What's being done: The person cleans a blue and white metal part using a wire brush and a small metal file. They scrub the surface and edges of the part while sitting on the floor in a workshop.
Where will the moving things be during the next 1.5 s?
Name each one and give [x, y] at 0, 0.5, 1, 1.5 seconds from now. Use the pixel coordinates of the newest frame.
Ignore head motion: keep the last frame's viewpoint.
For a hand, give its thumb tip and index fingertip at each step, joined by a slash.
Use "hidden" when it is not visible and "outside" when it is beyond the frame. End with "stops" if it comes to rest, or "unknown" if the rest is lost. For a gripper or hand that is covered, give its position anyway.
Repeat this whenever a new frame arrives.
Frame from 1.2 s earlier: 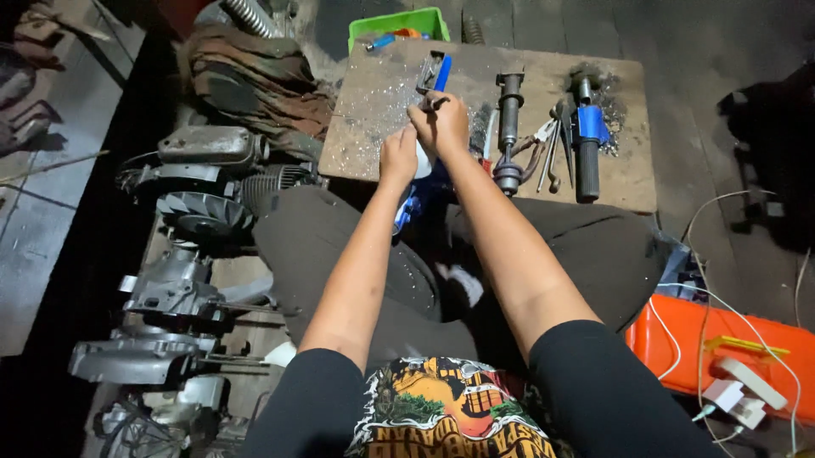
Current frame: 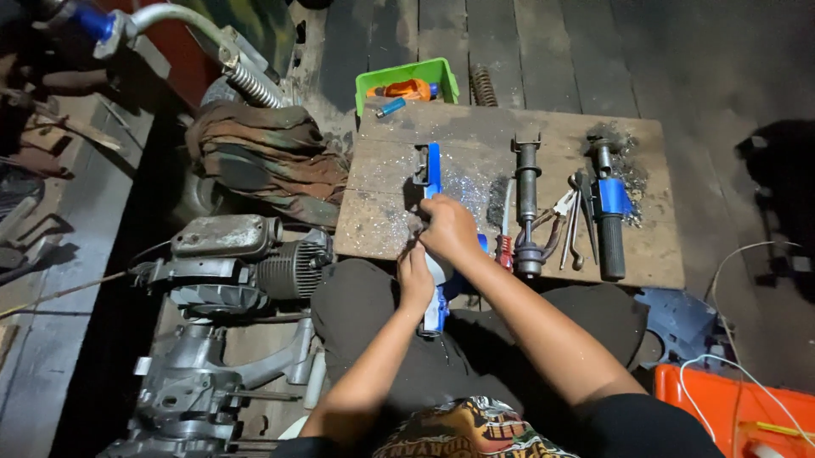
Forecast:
small dark metal file: [422, 215] [440, 220] [444, 214] [434, 217]
left hand: [414, 242]/[431, 246] [440, 241]/[441, 249] [438, 235]/[444, 245] [432, 237]/[438, 248]
right hand: [422, 227]/[425, 219] [427, 222]/[446, 219] [434, 215]/[445, 219] [423, 215]/[432, 214]

